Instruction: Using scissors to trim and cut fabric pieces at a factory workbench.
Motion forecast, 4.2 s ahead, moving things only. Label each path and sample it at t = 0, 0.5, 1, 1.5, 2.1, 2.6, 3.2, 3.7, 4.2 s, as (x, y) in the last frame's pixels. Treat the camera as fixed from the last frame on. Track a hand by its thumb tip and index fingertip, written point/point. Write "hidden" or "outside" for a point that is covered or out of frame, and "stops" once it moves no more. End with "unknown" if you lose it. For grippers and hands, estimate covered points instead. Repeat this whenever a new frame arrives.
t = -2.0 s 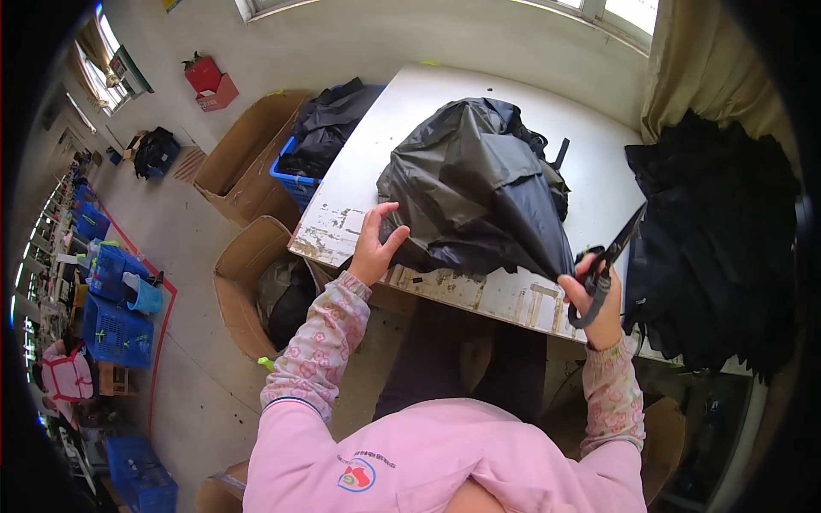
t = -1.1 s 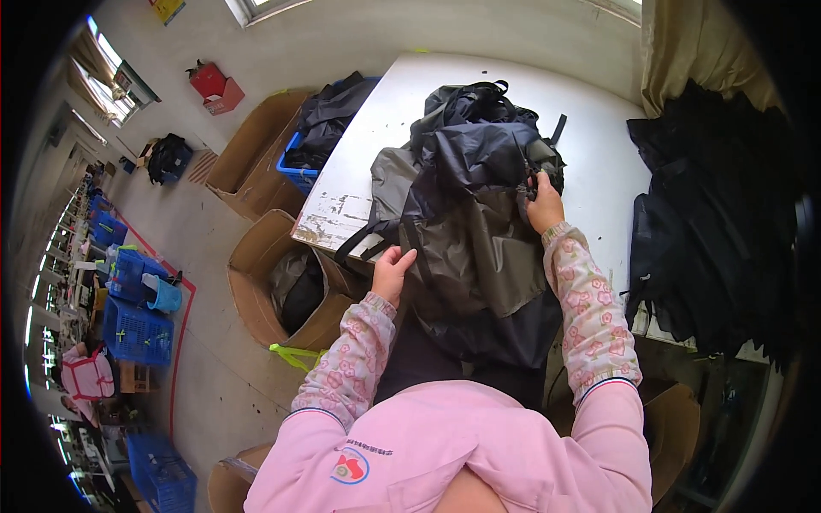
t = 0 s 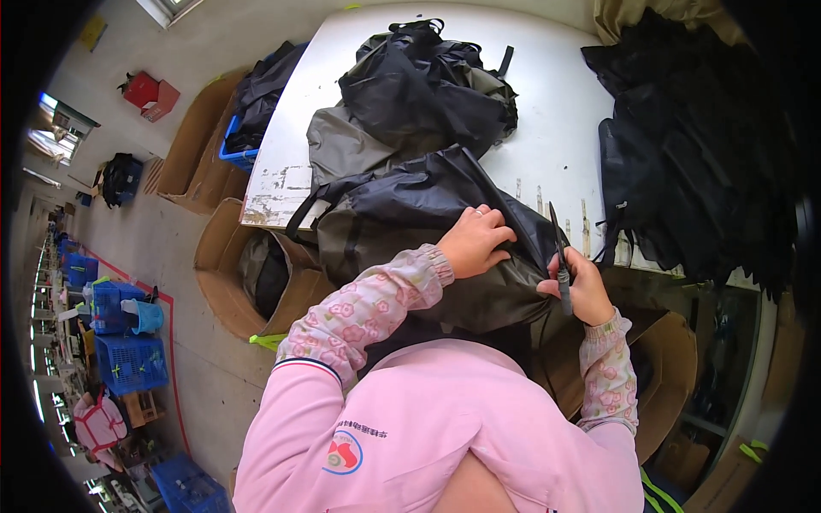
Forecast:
black scissors: (562, 254) (560, 274) (550, 284) (547, 283) (548, 289) (564, 284) (575, 272) (586, 280) (476, 264)
olive and black fabric piece: (430, 231) (434, 243) (427, 245) (429, 244) (428, 246) (423, 244) (448, 259) (447, 302) (423, 297)
left hand: (506, 254)/(511, 244) (506, 285)/(503, 278) (504, 286)/(500, 274) (506, 284)/(504, 275) (506, 285)/(503, 277) (505, 284)/(502, 274) (379, 247)/(383, 232) (383, 298)/(378, 284) (400, 280)/(403, 268)
right hand: (540, 289)/(557, 272) (542, 301)/(559, 284) (558, 315)/(577, 276) (556, 314)/(580, 284) (552, 318)/(581, 292) (555, 313)/(577, 288) (561, 295)/(574, 281) (576, 305)/(588, 291) (489, 299)/(508, 260)

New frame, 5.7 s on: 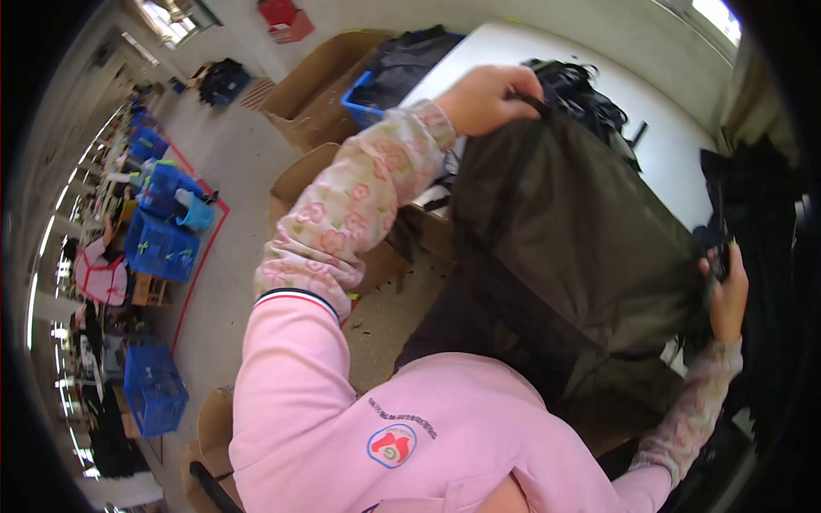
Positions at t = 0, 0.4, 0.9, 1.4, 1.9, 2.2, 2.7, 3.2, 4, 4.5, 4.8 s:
black scissors: (722, 244) (637, 338) (573, 303) (610, 306) (604, 319) (600, 334) (603, 341) (601, 348) (638, 282) (598, 167) (621, 155)
olive and black fabric piece: (577, 244) (549, 233) (542, 225) (541, 229) (531, 236) (530, 239) (531, 242) (526, 240) (413, 187) (340, 215) (340, 215)
olive and black fabric piece: (577, 96) (577, 96) (577, 96) (577, 96) (577, 96) (577, 96) (577, 96) (577, 96) (577, 96) (554, 121) (552, 125)
left hand: (538, 116)/(539, 103) (496, 244)/(506, 224) (463, 229)/(481, 210) (467, 223)/(474, 209) (565, 321)/(570, 314) (563, 320)/(563, 315) (564, 324)/(563, 317) (561, 326)/(562, 319) (283, 135)/(284, 131) (386, 201)/(378, 189) (480, 175)/(467, 154)
right hand: (710, 260)/(720, 249) (630, 346)/(638, 331) (579, 318)/(584, 299) (590, 313)/(600, 310) (580, 331)/(599, 325) (595, 364)/(628, 346) (606, 366)/(632, 354) (604, 371)/(626, 363) (615, 294)/(635, 295) (595, 173)/(611, 160) (610, 162)/(623, 154)

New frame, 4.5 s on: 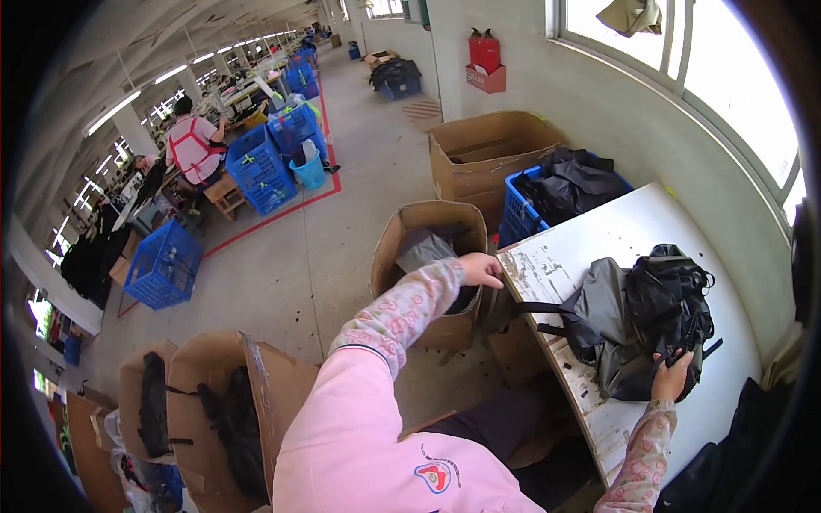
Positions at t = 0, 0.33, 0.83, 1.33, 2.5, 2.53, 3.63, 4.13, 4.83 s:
black scissors: (670, 354) (692, 354) hidden outside outside outside (643, 467) (644, 481) (624, 445)
olive and black fabric piece: (667, 308) (667, 314) (681, 434) (630, 473) (592, 498) (594, 499) (601, 432) (589, 437) (595, 430)
left hand: (501, 290)/(498, 274) (586, 315)/(584, 290) (605, 318)/(607, 298) (650, 380)/(657, 353) (598, 444)/(614, 447) (598, 448)/(609, 450) (567, 377)/(585, 368) (566, 362)/(579, 352) (588, 381)/(594, 372)
right hand: (665, 358)/(682, 353) (682, 356)/(694, 354) outside outside outside outside (632, 477)/(647, 464) (631, 482)/(642, 482) (604, 461)/(634, 455)

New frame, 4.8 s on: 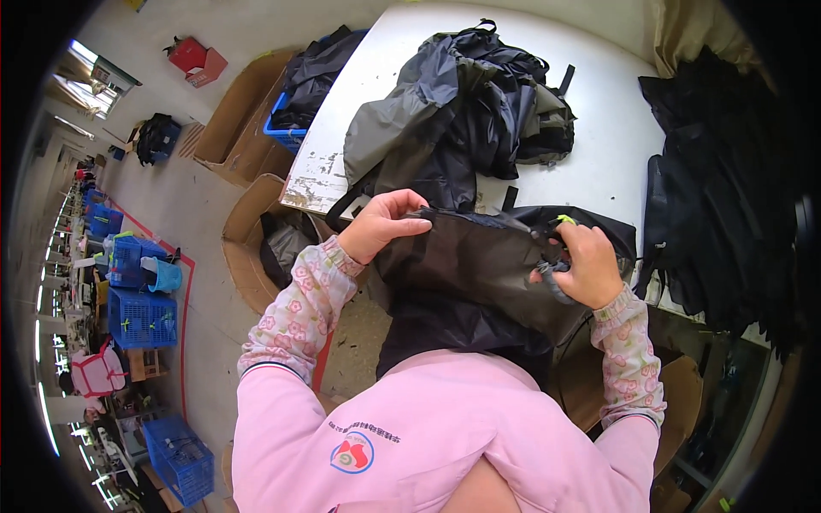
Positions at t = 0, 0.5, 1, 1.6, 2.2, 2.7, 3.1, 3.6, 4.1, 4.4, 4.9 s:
black scissors: (541, 244) (499, 239) (499, 242) (515, 248) (561, 282) (550, 326) (598, 331) (575, 326) (562, 311) (560, 312) (549, 320)
olive and black fabric piece: (481, 263) (479, 274) (479, 275) (475, 276) (479, 244) (502, 250) (496, 259) (492, 264) (495, 263) (484, 268) (445, 252)
left hand: (427, 228)/(427, 213) (444, 243)/(443, 230) (447, 250)/(448, 236) (450, 256)/(452, 242) (420, 170)/(419, 159) (458, 227)/(464, 218) (497, 316)/(503, 307) (499, 308)/(498, 304) (409, 249)/(397, 243) (385, 274)/(390, 273) (308, 254)/(326, 241)
right hand: (535, 276)/(564, 244) (510, 280)/(533, 241) (509, 282)/(532, 241) (514, 286)/(543, 256) (553, 309)/(567, 287) (546, 340)/(554, 323) (563, 346)/(578, 335) (563, 345)/(574, 329) (555, 326)/(560, 309) (552, 327)/(559, 314) (538, 335)/(549, 321)

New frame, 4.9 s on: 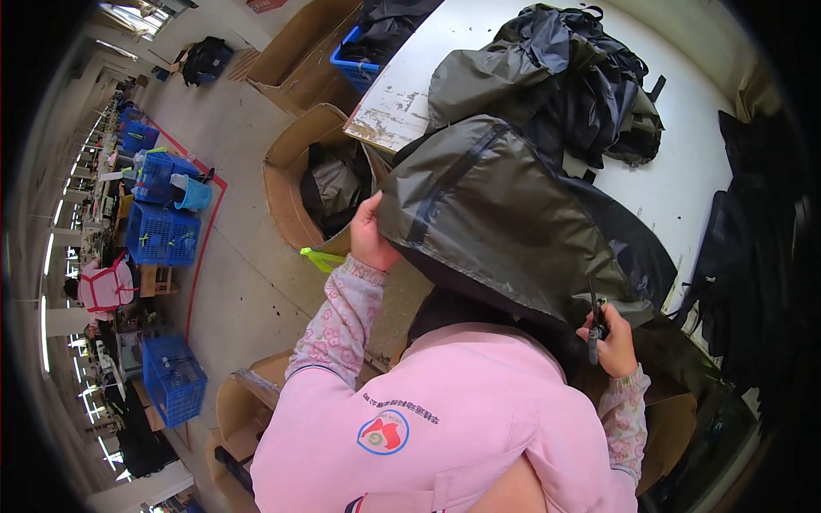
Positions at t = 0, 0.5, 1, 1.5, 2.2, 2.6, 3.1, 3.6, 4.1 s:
black scissors: (597, 321) (608, 135) (657, 39) (722, 358) (727, 377) (700, 323) (697, 325) (694, 326) (659, 305)
olive and black fabric piece: (507, 224) (280, 179) (335, 189) stops
olive and black fabric piece: (488, 83) (488, 83) (513, 86) (612, 208) (634, 243) (599, 242) (599, 265) (567, 263) (561, 256)
left hand: (369, 194)/(392, 184) (231, 112)/(239, 109) (408, 124)/(410, 119) (536, 139)/(535, 104) (430, 64)/(462, 61) (474, 160)/(479, 142) (496, 310)/(506, 280) (470, 300)/(468, 280) (480, 284)/(477, 266)
right hand: (583, 332)/(596, 321) (581, 150)/(603, 151) (611, 63)/(624, 52) (694, 359)/(708, 354) (702, 376)/(713, 374) (682, 328)/(693, 326) (681, 332)/(689, 328) (680, 333)/(688, 329) (648, 315)/(669, 298)

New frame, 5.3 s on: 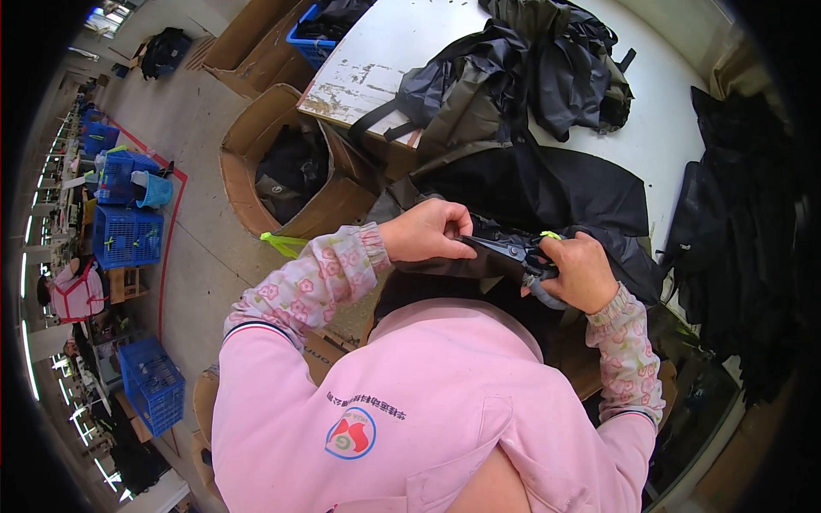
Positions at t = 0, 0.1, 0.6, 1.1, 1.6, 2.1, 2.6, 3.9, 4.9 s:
black scissors: (523, 255) (524, 256) (524, 261) (530, 253) (533, 254) (591, 271) (712, 178) (653, 226) (599, 176)
olive and black fabric piece: (526, 212) (526, 212) (527, 211) (528, 209) (531, 210) (535, 213) (576, 107) (386, 115) (275, 165)
olive and black fabric piece: (464, 90) (464, 90) (464, 90) (464, 90) (464, 90) (464, 90) (464, 90) (464, 90) (484, 123)
left hand: (472, 259)/(461, 244) (473, 259)/(462, 244) (471, 256)/(455, 237) (476, 255)/(459, 235) (477, 257)/(458, 238) (490, 177)/(464, 155) (482, 0)/outside (128, 117)/(137, 110) (441, 103)/(437, 95)
right hand: (532, 290)/(551, 257) (530, 286)/(549, 256) (526, 283)/(539, 262) (556, 275)/(562, 250) (557, 276)/(563, 250) (597, 283)/(606, 263) (695, 184)/(708, 182) (623, 223)/(634, 227) (564, 191)/(583, 183)

